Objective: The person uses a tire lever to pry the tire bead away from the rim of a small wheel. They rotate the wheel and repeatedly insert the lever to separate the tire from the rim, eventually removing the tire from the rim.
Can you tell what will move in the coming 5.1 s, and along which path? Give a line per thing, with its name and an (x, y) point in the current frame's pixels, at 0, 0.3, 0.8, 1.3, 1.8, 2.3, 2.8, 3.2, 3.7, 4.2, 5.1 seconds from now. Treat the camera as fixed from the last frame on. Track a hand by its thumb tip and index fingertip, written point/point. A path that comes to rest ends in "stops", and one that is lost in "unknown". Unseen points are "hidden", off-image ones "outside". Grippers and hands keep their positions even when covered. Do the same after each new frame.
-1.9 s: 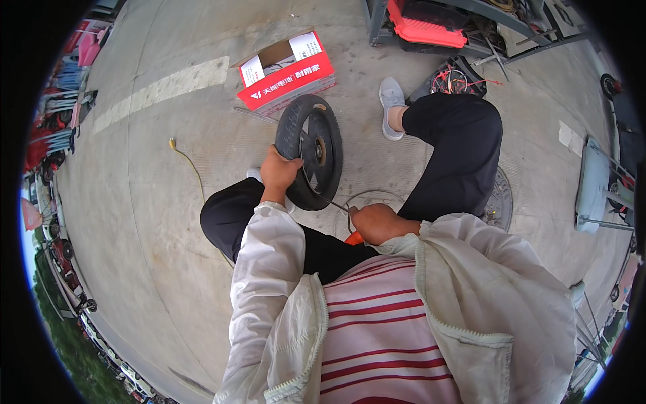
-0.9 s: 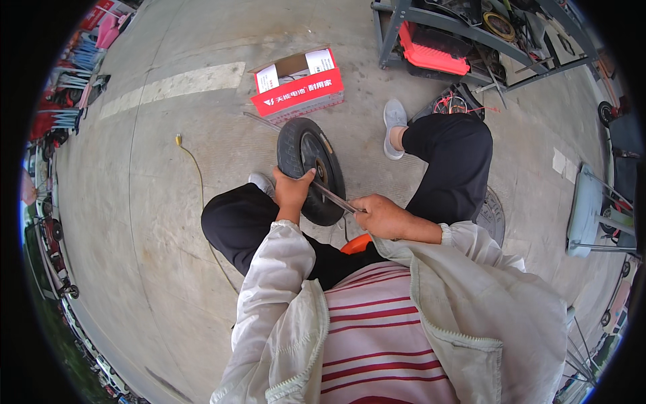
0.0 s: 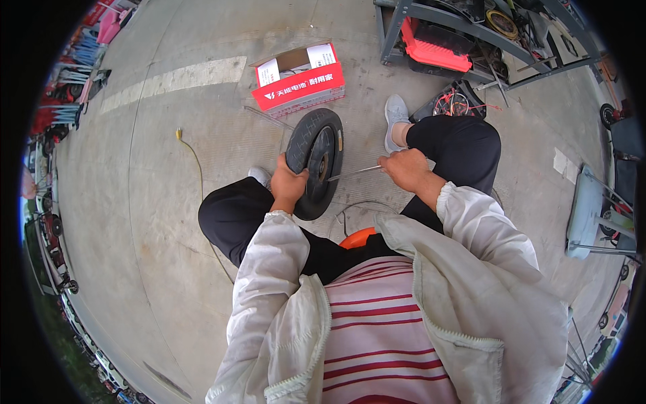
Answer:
small wheel with black tire: (315, 163) (316, 165) (314, 158) (314, 161) (311, 158) (304, 151) (311, 157) (303, 155) (299, 156) (317, 151) (320, 153)
steel tire lever: (363, 170) (335, 186) (320, 194) (334, 191) (341, 209) (347, 201) (352, 200) (349, 198) (359, 182) (371, 163) (367, 163)
left hand: (305, 171)/(287, 155) (309, 180)/(289, 164) (308, 181)/(290, 164) (304, 175)/(284, 158) (303, 159)/(280, 149) (304, 162)/(277, 162) (319, 172)/(293, 164) (313, 167)/(287, 168) (301, 166)/(282, 165) (330, 177)/(304, 168) (332, 183)/(303, 166)
right hand: (387, 170)/(391, 168) (354, 179)/(354, 178) (332, 181)/(334, 181) (356, 181)/(354, 181) (366, 228)/(363, 217) (369, 215)/(363, 211) (375, 216)/(365, 211) (366, 214)/(366, 210) (374, 208)/(380, 210) (376, 183)/(375, 193) (369, 183)/(370, 193)

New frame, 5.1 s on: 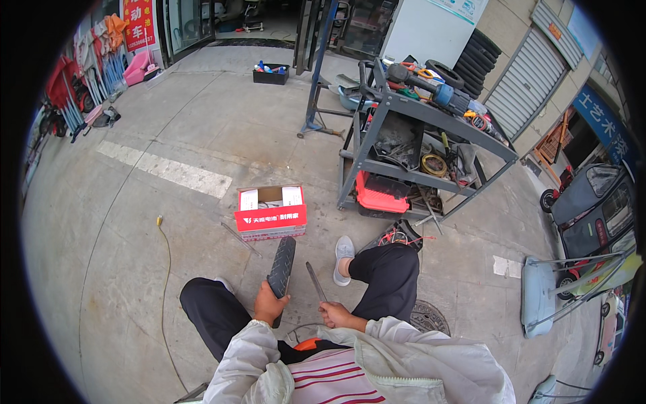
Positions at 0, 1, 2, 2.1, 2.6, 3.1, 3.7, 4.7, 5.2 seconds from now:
steel tire lever: (318, 286) (314, 287) (313, 287) (311, 287) (300, 248) (276, 263) (287, 274) (309, 281) (304, 274)
left hand: (289, 298)/(266, 281) (289, 298)/(267, 275) (289, 297)/(267, 273) (288, 297)/(265, 274) (288, 295)/(267, 282) (286, 299)/(268, 288) (288, 301)/(271, 290) stops
right hand: (319, 302)/(320, 310) (317, 302)/(319, 311) (316, 302)/(318, 311) (316, 301)/(318, 311) (300, 271)/(306, 278) (293, 286)/(300, 294) (298, 295)/(306, 306) (318, 305)/(324, 308) (319, 296)/(320, 297)

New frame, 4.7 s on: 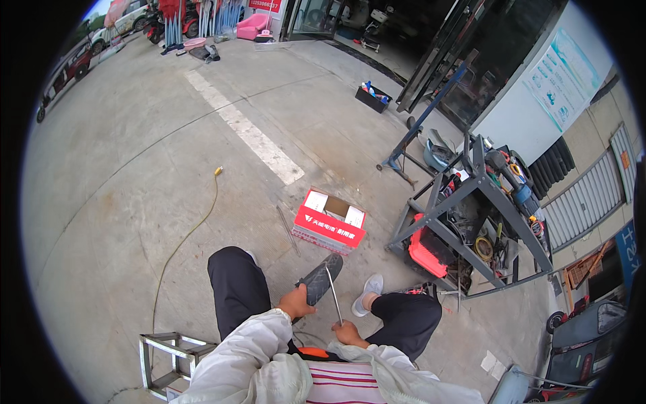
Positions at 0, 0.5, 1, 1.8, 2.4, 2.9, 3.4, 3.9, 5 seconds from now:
small wheel with black tire: (318, 281) (318, 282) (319, 286) (320, 285) (321, 285) (321, 289) (319, 288) (301, 279) (300, 279)
steel tire lever: (335, 297) (337, 289) (330, 291) (324, 296) (326, 293) (320, 298) (318, 297) (340, 285) (303, 301)
left hand: (315, 310)/(301, 293) (313, 312)/(300, 293) (304, 311)/(298, 288) (305, 308)/(300, 286) (304, 309)/(299, 290) (303, 312)/(297, 293) (302, 311)/(296, 289) (279, 287)/(277, 262) (282, 299)/(272, 275)
right hand: (333, 322)/(334, 326) (340, 314)/(340, 315) (335, 314)/(334, 316) (329, 319)/(330, 324) (328, 316)/(329, 323) (324, 321)/(326, 326) (323, 320)/(325, 325) (349, 309)/(351, 304) (318, 299)/(319, 299)

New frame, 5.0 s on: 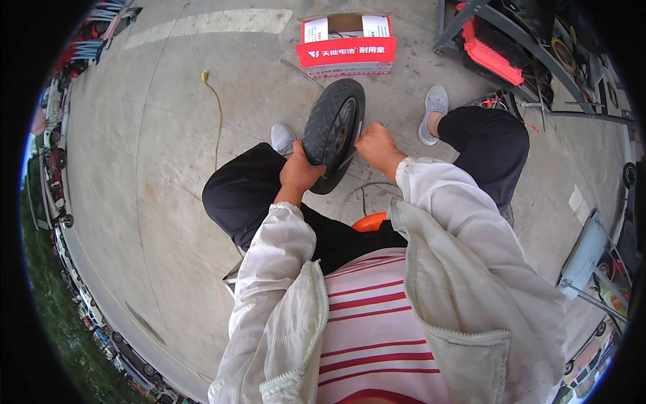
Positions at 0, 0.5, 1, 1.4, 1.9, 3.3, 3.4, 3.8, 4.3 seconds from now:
steel tire lever: (350, 157) (339, 158) (359, 159) (366, 177) (377, 171) (365, 157) (349, 155) (339, 157) (359, 169)
left hand: (322, 169)/(300, 146) (323, 168)/(301, 144) (324, 156)/(300, 134) (329, 130)/(298, 120) (336, 139)/(312, 134) (331, 156)/(308, 139) (330, 157)/(307, 141) (326, 158)/(305, 144) (320, 142)/(299, 133)
right hand: (368, 148)/(369, 146) (347, 147)/(350, 145) (377, 155)/(381, 155) (390, 193)/(391, 190) (401, 188)/(403, 187) (388, 148)/(389, 148) (374, 148)/(375, 148) (357, 142)/(359, 142) (380, 176)/(383, 173)

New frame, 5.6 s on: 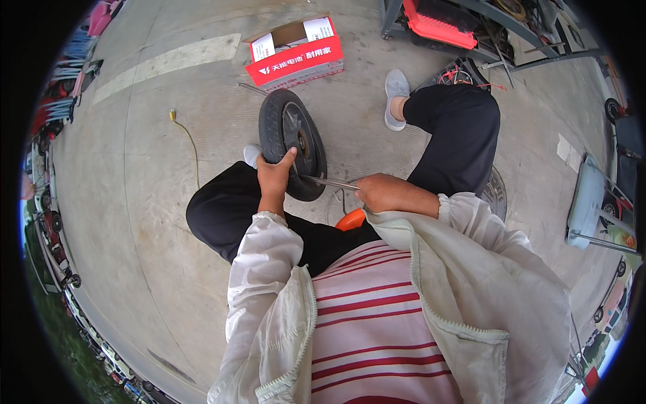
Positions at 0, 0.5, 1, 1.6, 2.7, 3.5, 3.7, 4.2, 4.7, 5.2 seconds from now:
small wheel with black tire: (293, 143) (289, 142) (289, 141) (290, 140) (291, 139) (294, 133) (294, 134) (295, 129) (296, 132) (291, 135)
steel tire lever: (335, 184) (330, 182) (332, 175) (333, 174) (348, 113) (323, 124) (291, 142) (449, 66) (359, 150) (360, 151)
left hand: (294, 151)/(265, 149) (285, 153)/(259, 150) (283, 152)/(260, 149) (283, 150)/(261, 148) (299, 150)/(273, 144) (312, 151)/(285, 143) (313, 152)/(286, 144) (314, 147)/(286, 141) (315, 152)/(287, 143) (309, 154)/(283, 149)
right hand: (355, 197)/(366, 199) (357, 198)/(364, 197) (362, 186)/(368, 186) (361, 184)/(368, 181) (372, 134)/(383, 145) (355, 151)/(368, 157) (330, 144)/(349, 140) (408, 77)/(408, 106) (371, 164)/(377, 174) (371, 167)/(378, 176)

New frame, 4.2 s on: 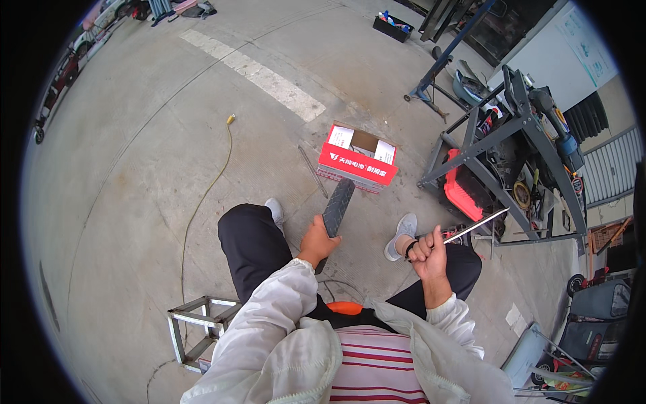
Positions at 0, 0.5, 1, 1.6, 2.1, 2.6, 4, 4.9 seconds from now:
small wheel with black tire: (335, 215) (333, 218) (330, 218) (329, 219) (330, 218) (330, 218) (320, 221) (322, 226)
steel tire lever: (468, 230) (363, 258) (362, 259) (359, 262) (360, 262) (388, 235) (365, 249) (339, 256)
left hand: (340, 238)/(322, 220) (338, 242)/(320, 221) (334, 241)/(315, 224) (333, 240)/(315, 221) (334, 241)/(315, 222) (335, 241)/(316, 223) (315, 236)/(301, 216) (309, 251)/(297, 223)
right hand: (440, 227)/(430, 245) (365, 273)/(366, 283) (363, 276)/(364, 285) (363, 276)/(363, 286) (363, 276)/(362, 286) (390, 251)/(379, 266) (376, 267)/(381, 269) (359, 258)/(358, 257)

